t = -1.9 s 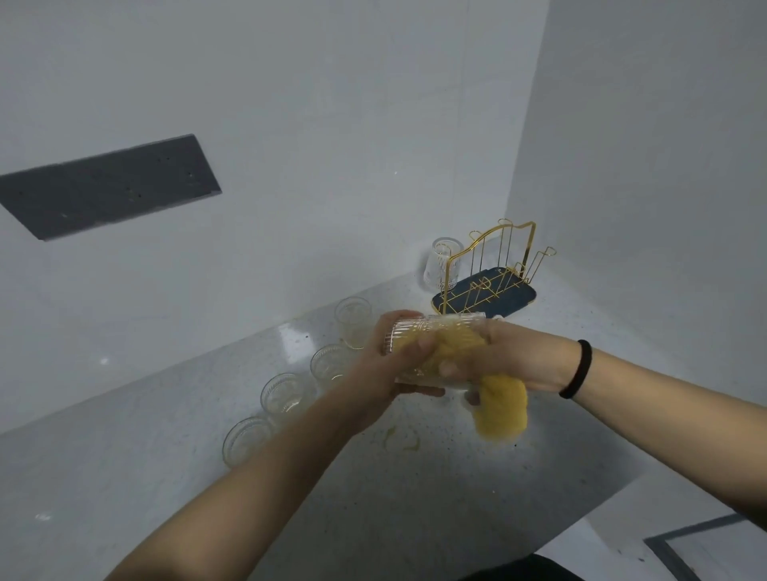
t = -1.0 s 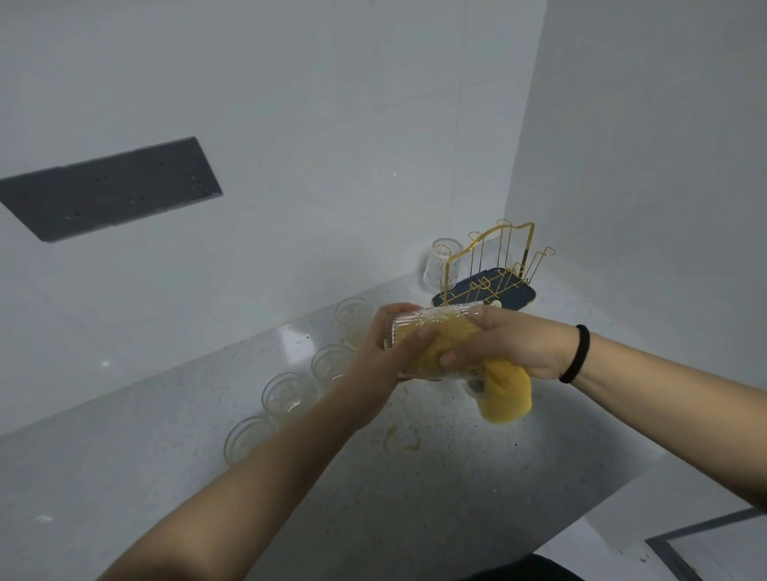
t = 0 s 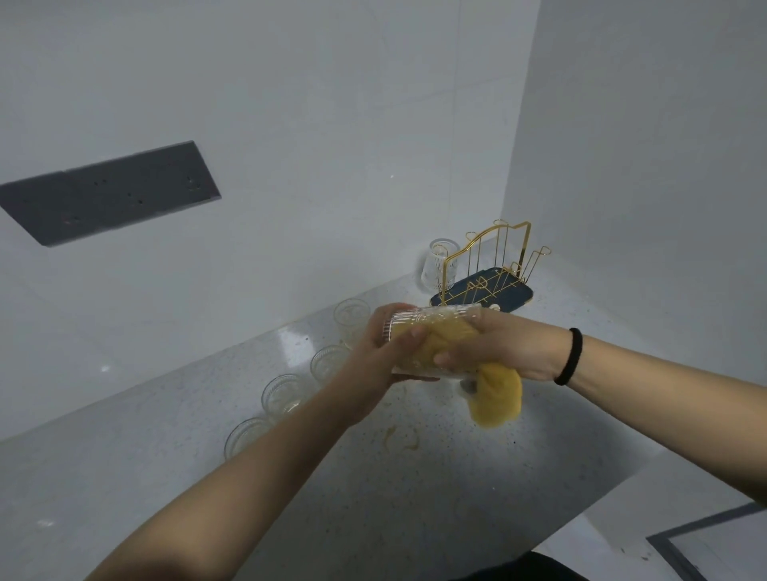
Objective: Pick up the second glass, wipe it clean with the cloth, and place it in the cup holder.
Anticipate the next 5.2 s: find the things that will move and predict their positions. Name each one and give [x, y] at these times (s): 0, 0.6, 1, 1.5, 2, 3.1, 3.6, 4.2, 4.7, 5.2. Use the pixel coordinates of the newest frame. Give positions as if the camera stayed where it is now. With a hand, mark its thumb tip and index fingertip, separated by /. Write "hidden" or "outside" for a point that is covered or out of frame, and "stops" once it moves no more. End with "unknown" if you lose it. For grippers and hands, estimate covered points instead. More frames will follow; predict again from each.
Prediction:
yellow cloth: [487, 381] [433, 360] [439, 347] [449, 360] [455, 380] [435, 359] [439, 363] [420, 375] [469, 385] [479, 380]
clear ribbed glass: [434, 340] [431, 350] [432, 338] [437, 345] [428, 397] [398, 295] [406, 294] [396, 289] [422, 340] [440, 315]
left hand: [427, 323]/[421, 312] [434, 316]/[436, 334] [427, 305]/[432, 321] [437, 330]/[441, 325] [447, 378]/[461, 369] [409, 268]/[432, 281] [442, 275]/[409, 272] [417, 257]/[423, 274] [443, 309]/[458, 309] [466, 333]/[438, 310]
right hand: [431, 362]/[412, 346] [432, 382]/[406, 347] [431, 375]/[410, 350] [447, 409]/[414, 369] [451, 418]/[434, 383] [466, 280]/[418, 290] [481, 280]/[430, 283] [453, 293]/[417, 304] [463, 251]/[431, 290] [484, 240]/[488, 295]

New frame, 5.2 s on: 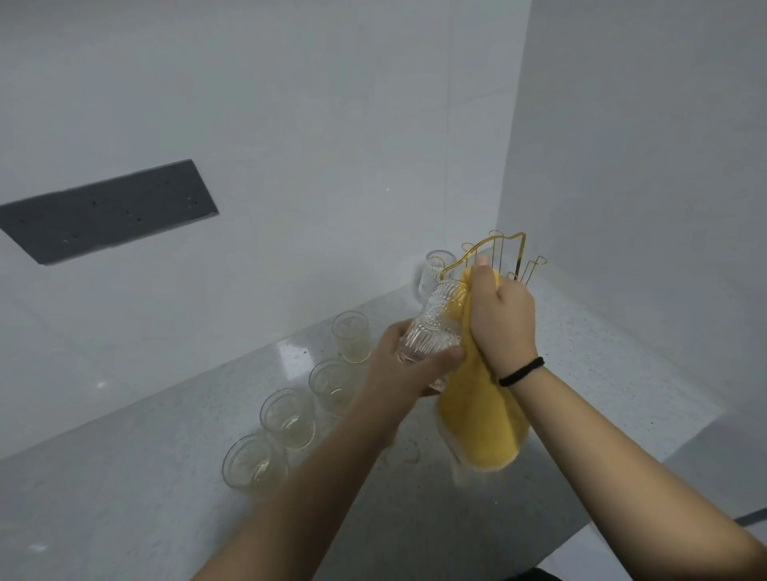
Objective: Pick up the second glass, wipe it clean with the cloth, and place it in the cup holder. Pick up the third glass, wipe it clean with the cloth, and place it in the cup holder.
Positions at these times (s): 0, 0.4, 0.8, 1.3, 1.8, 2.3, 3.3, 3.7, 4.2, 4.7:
yellow cloth: [477, 393] [466, 372] [472, 358] [483, 360] [524, 310] [556, 252] [534, 245] [531, 246] [517, 242] [433, 333]
clear ribbed glass: [436, 328] [442, 316] [447, 306] [456, 303] [488, 286] [467, 229] [468, 261] [463, 266] [466, 260] [466, 260]
left hand: [463, 346]/[435, 323] [442, 319]/[439, 313] [460, 318]/[447, 308] [466, 316]/[445, 296] [494, 279]/[486, 278] [476, 220]/[440, 228] [484, 245]/[464, 235] [476, 238]/[460, 241] [500, 219]/[508, 221] [403, 266]/[404, 288]
right hand: [479, 254]/[483, 308] [487, 250]/[488, 304] [501, 239]/[504, 294] [511, 242]/[512, 292] [550, 222]/[549, 262] [576, 187]/[572, 218] [548, 204]/[548, 223] [545, 207]/[546, 224] [523, 208]/[509, 226] [437, 275]/[421, 290]

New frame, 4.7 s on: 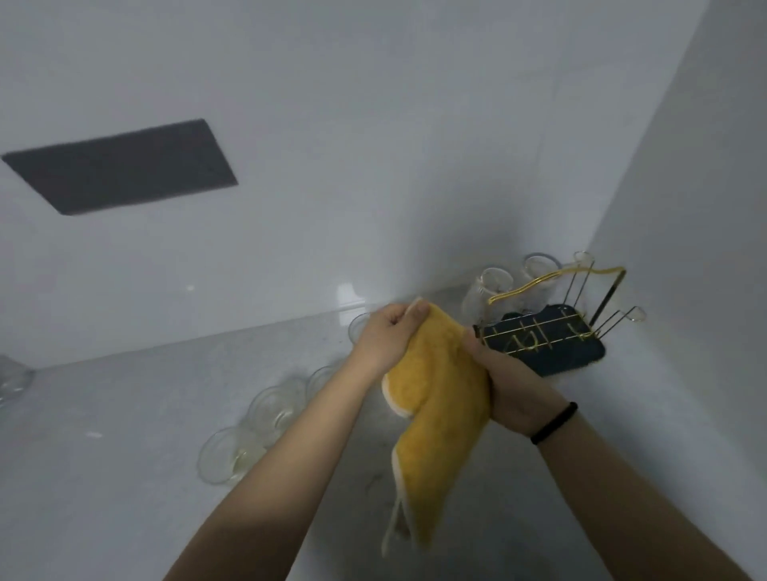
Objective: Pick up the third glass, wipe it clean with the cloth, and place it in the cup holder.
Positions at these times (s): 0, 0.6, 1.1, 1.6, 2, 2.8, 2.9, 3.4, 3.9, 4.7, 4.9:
yellow cloth: [437, 401] [382, 438] [373, 430] [454, 521] [483, 470] [495, 466] [510, 512] [490, 413] [479, 392] [476, 436] [487, 415]
clear ribbed glass: [324, 382] [320, 395] [340, 384] [420, 425] [448, 407] [455, 415] [469, 424] [448, 367] [444, 352] [455, 343] [458, 356]
left hand: [427, 299]/[419, 330] [349, 411]/[332, 357] [361, 379]/[340, 322] [453, 372]/[463, 378] [478, 349]/[486, 373] [513, 375]/[510, 372] [509, 373]/[510, 372] [517, 349]/[467, 342] [508, 340]/[465, 358] [470, 311]/[444, 324] [512, 341]/[469, 340]
right hand: [463, 330]/[439, 340] [404, 381]/[401, 395] [388, 391]/[385, 375] [486, 364]/[437, 383] [508, 349]/[454, 372] [529, 332]/[475, 357] [516, 332]/[472, 370] [523, 344]/[479, 366] [521, 335]/[473, 348] [526, 330]/[474, 345] [542, 321]/[477, 338]

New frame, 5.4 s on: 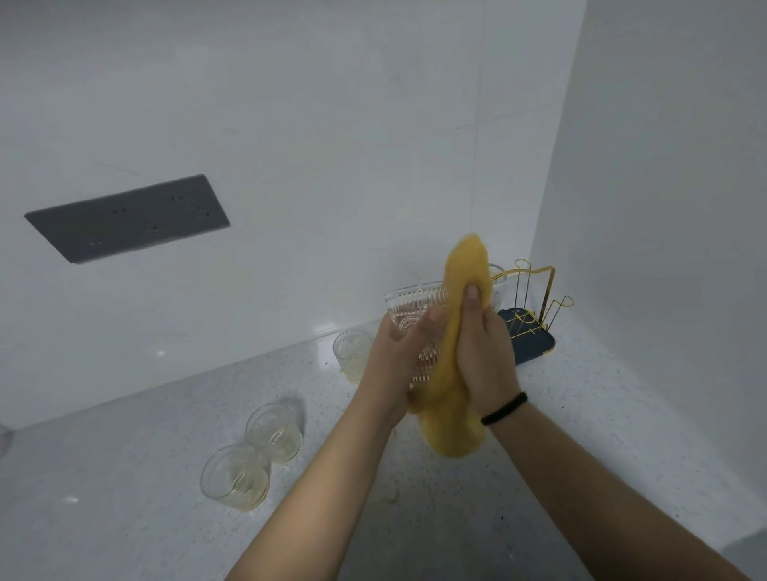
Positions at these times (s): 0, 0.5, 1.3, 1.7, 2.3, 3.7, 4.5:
yellow cloth: [451, 357] [447, 306] [455, 400] [465, 405] [460, 365] [475, 398] [504, 387]
clear ribbed glass: [419, 331] [416, 356] [419, 397] [433, 360] [436, 351] [450, 359] [443, 350]
left hand: [446, 300]/[435, 316] [444, 343]/[433, 317] [452, 370]/[454, 367] [429, 351]/[417, 324] [433, 351]/[428, 336] [451, 363]/[445, 332] [438, 370]/[431, 326]
right hand: [467, 283]/[440, 319] [435, 263]/[461, 326] [435, 426]/[406, 398] [447, 398]/[410, 367] [435, 396]/[415, 371] [453, 411]/[430, 394] [440, 361]/[425, 368]

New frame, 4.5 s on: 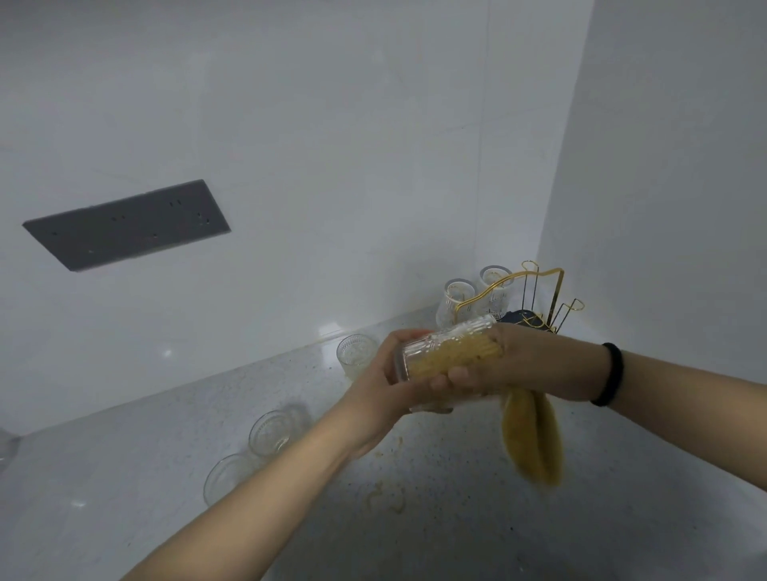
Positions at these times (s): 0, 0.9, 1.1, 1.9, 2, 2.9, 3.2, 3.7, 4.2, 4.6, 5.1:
yellow cloth: [515, 405] [479, 409] [453, 448] [433, 392] [438, 370] [458, 362] [445, 332] [473, 333] [500, 328] [522, 327] [563, 312]
clear ribbed glass: [451, 363] [445, 401] [437, 433] [385, 327] [392, 329] [402, 330] [429, 368] [447, 354] [468, 347] [486, 334] [525, 321]
left hand: [445, 386]/[437, 337] [466, 427]/[468, 385] [458, 446]/[469, 413] [406, 310]/[416, 309] [419, 307]/[433, 312] [429, 317]/[435, 313] [441, 342]/[459, 346] [463, 361]/[441, 334] [458, 337]/[476, 341] [494, 332]/[483, 327] [511, 308]/[534, 327]
right hand: [447, 377]/[432, 384] [451, 442]/[438, 416] [464, 479]/[427, 430] [458, 334]/[429, 334] [453, 317]/[424, 317] [480, 279]/[434, 295] [464, 276]/[431, 327] [500, 270]/[492, 329] [531, 267]/[525, 324] [559, 260]/[549, 315] [603, 250]/[593, 301]

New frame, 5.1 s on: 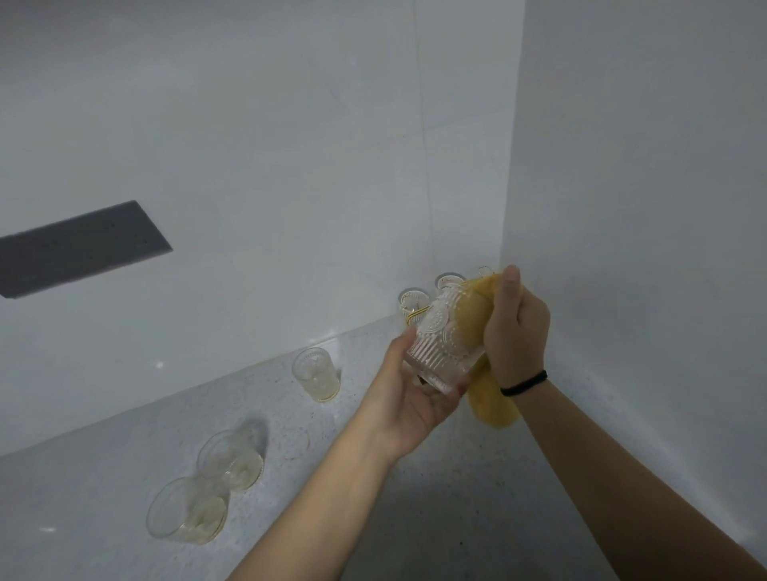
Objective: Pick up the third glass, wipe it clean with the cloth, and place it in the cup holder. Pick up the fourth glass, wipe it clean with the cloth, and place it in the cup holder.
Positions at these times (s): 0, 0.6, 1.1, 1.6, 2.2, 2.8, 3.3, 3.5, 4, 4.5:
yellow cloth: [475, 329] [533, 300] [535, 285] [534, 278] [529, 285] [463, 349] [336, 447] [318, 466] [315, 467] [281, 468]
clear ribbed glass: [446, 338] [472, 286] [484, 254] [483, 283] stops
clear ribbed glass: [231, 460] [231, 460] [231, 460] [231, 460] [231, 460] [231, 460] [231, 460] [231, 460] [238, 454] [256, 419]
left hand: [427, 326]/[457, 343] [465, 274]/[439, 277] [502, 237]/[478, 222] [506, 272]/[477, 256] [501, 259]/[473, 261] [415, 297]/[432, 314] [276, 416]/[285, 421] [259, 442]/[223, 415] [259, 447]/[237, 400] [266, 396]/[279, 384]
right hand: [510, 265]/[503, 317] [580, 247]/[558, 277] [571, 246]/[550, 271] [568, 248]/[552, 258] [562, 252]/[547, 267] [484, 290]/[461, 303] [347, 389]/[339, 404] [331, 404]/[334, 413] [332, 406]/[342, 417] [303, 411]/[271, 421]

